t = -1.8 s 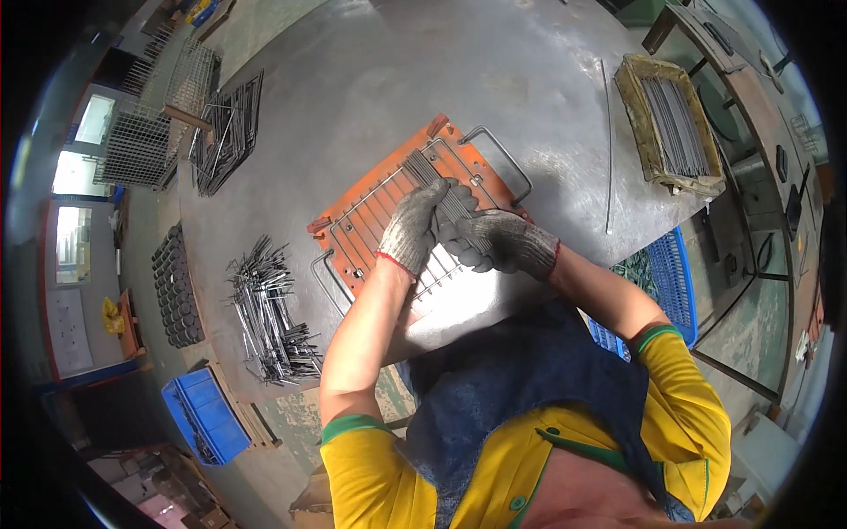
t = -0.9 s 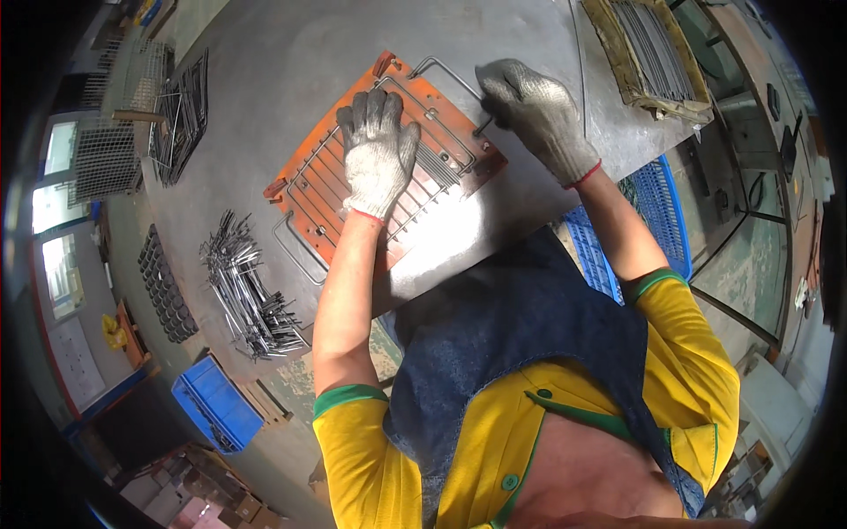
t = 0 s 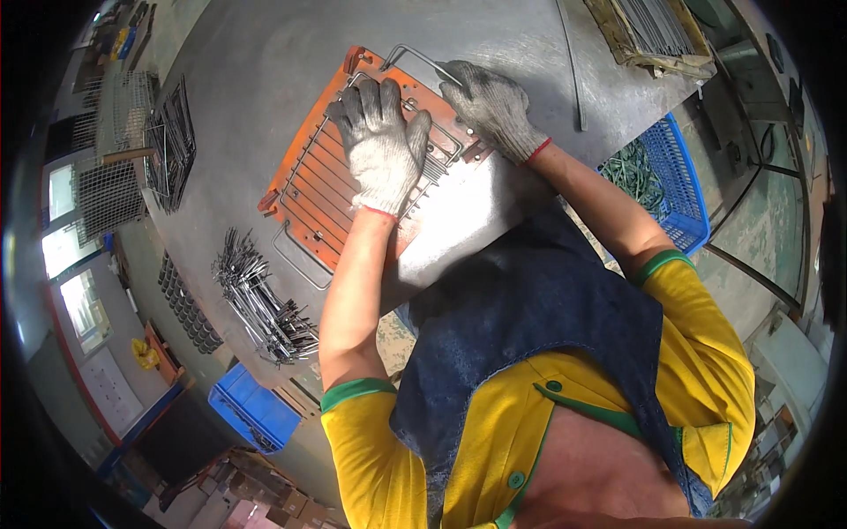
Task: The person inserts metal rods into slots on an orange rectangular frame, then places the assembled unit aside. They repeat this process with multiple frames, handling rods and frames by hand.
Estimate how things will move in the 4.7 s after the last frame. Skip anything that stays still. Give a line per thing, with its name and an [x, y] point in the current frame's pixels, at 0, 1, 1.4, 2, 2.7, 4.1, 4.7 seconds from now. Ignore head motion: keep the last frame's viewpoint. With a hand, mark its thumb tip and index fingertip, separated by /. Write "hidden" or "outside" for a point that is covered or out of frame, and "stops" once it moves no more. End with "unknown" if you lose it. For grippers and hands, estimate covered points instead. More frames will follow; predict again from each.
bundle of straight metal rods: [404, 143] [363, 175] [365, 168] [365, 165] [365, 169] [367, 164] [370, 158]
left hand: [422, 115]/[395, 85] [373, 190]/[349, 155] [388, 168]/[371, 131] [367, 195]/[348, 163] [361, 210]/[336, 177] [348, 218]/[329, 188] [338, 184]/[320, 163]
right hand: [445, 93]/[445, 72] [449, 94]/[447, 71] [446, 79]/[448, 62] stops

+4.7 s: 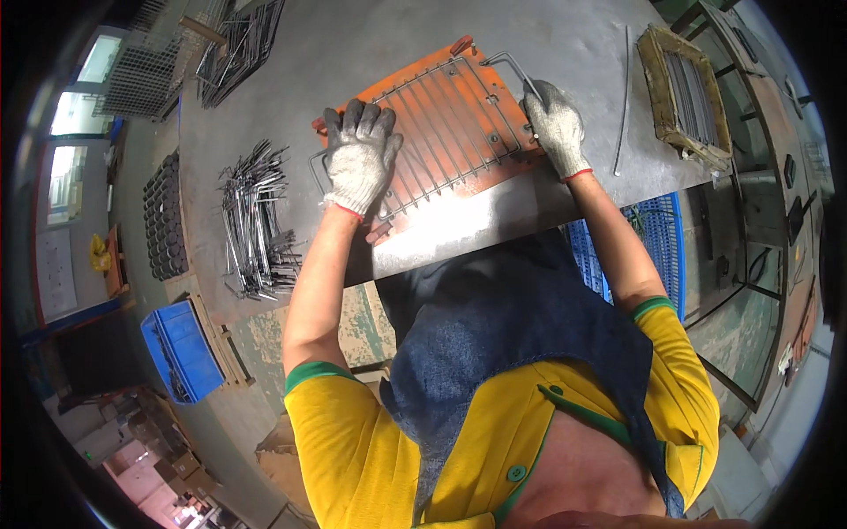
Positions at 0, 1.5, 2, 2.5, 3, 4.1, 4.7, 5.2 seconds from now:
bent metal wire: hidden hidden hidden hidden hidden [444, 132] [466, 108] [475, 116]
left hand: [396, 138]/[390, 113] [326, 140]/[305, 116] [217, 244]/[214, 248] [234, 237]/[233, 240] [235, 239]/[236, 243] [425, 99]/[442, 104] [477, 94]/[462, 95] [491, 104]/[471, 87]
right hand: [528, 96]/[530, 84] [672, 88]/[668, 72] [692, 85]/[692, 81] [639, 105]/[635, 92] [582, 119]/[578, 106] [520, 160]/[503, 159] [522, 144]/[522, 139] [524, 161]/[536, 132]

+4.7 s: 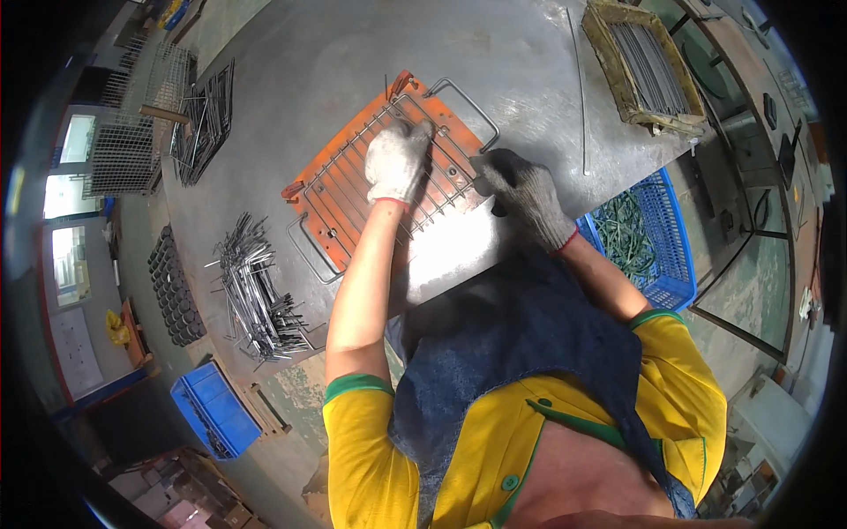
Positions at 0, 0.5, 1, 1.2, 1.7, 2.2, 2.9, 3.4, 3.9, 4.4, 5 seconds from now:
bent metal wire: hidden hidden hidden hidden hidden [239, 294] [290, 275] [345, 241] [338, 235] stops
left hand: [429, 127]/[415, 131] [445, 133]/[423, 121] [438, 128]/[417, 114] [369, 168]/[353, 155] [255, 284]/[251, 291] [251, 278]/[252, 282] [259, 258]/[268, 249] [326, 216]/[337, 211] [349, 222]/[339, 210] [354, 230]/[339, 212] [325, 237]/[293, 224]
right hand: [482, 170]/[483, 162] [490, 184]/[496, 152] [504, 148]/[499, 131] [502, 151]/[495, 133] [505, 150]/[498, 132] [507, 151]/[502, 134] [505, 160]/[499, 129] [394, 264]/[387, 254] [396, 271]/[380, 259] [371, 300]/[369, 279] [416, 267]/[404, 254]

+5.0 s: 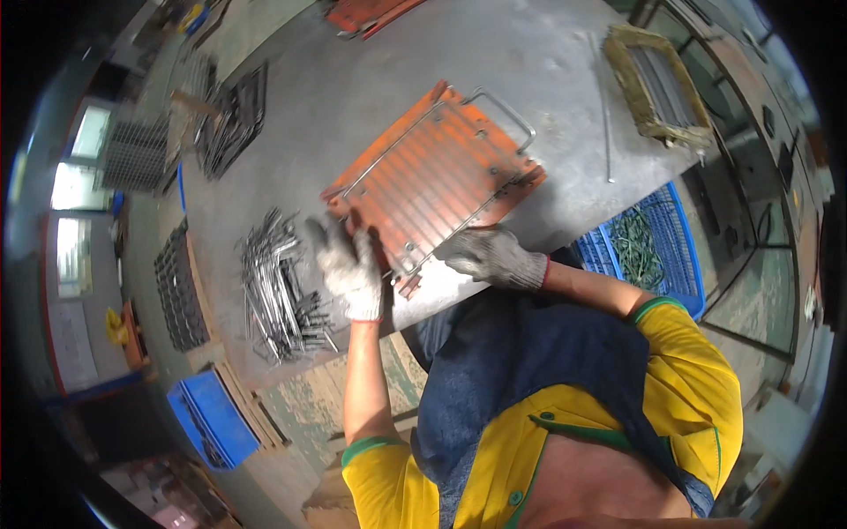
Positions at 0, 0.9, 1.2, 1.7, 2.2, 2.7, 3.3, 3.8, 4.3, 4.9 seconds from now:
orange slotted frame with handles: [431, 185] [534, 29] outside outside outside outside outside hidden hidden hidden
orange slotted frame with wide handles: [371, 12] [371, 12] [371, 12] [319, 99] [349, 120] [417, 175] [429, 169] stops
bundle of straight metal rods: [431, 185] [533, 30] outside outside outside outside outside hidden hidden hidden
bundle of straight metal rods: hidden hidden hidden hidden hidden hidden [657, 83] [652, 73] [457, 206] [451, 225]
bent metal wire: [472, 148] [513, 20] outside outside hidden hidden hidden hidden hidden hidden
bent metal wire: [377, 231] [498, 85] [517, 56] [517, 56] hidden hidden hidden hidden hidden hidden
left hand: [363, 232]/[331, 217] [522, 134]/[518, 136] [438, 202]/[421, 180] [324, 138]/[310, 164] [335, 190]/[329, 199] [353, 248]/[341, 251] [345, 253]/[317, 246] [348, 229]/[312, 224] [478, 197]/[485, 179] [477, 229]/[475, 203]
right hand: [454, 266]/[442, 253] [540, 220]/[537, 203] [534, 213]/[533, 200] [530, 202]/[528, 189] [520, 196]/[519, 177] [641, 92]/[646, 93] [649, 84]/[650, 88] [652, 62]/[631, 61] [473, 226]/[477, 223] [463, 248]/[453, 227]

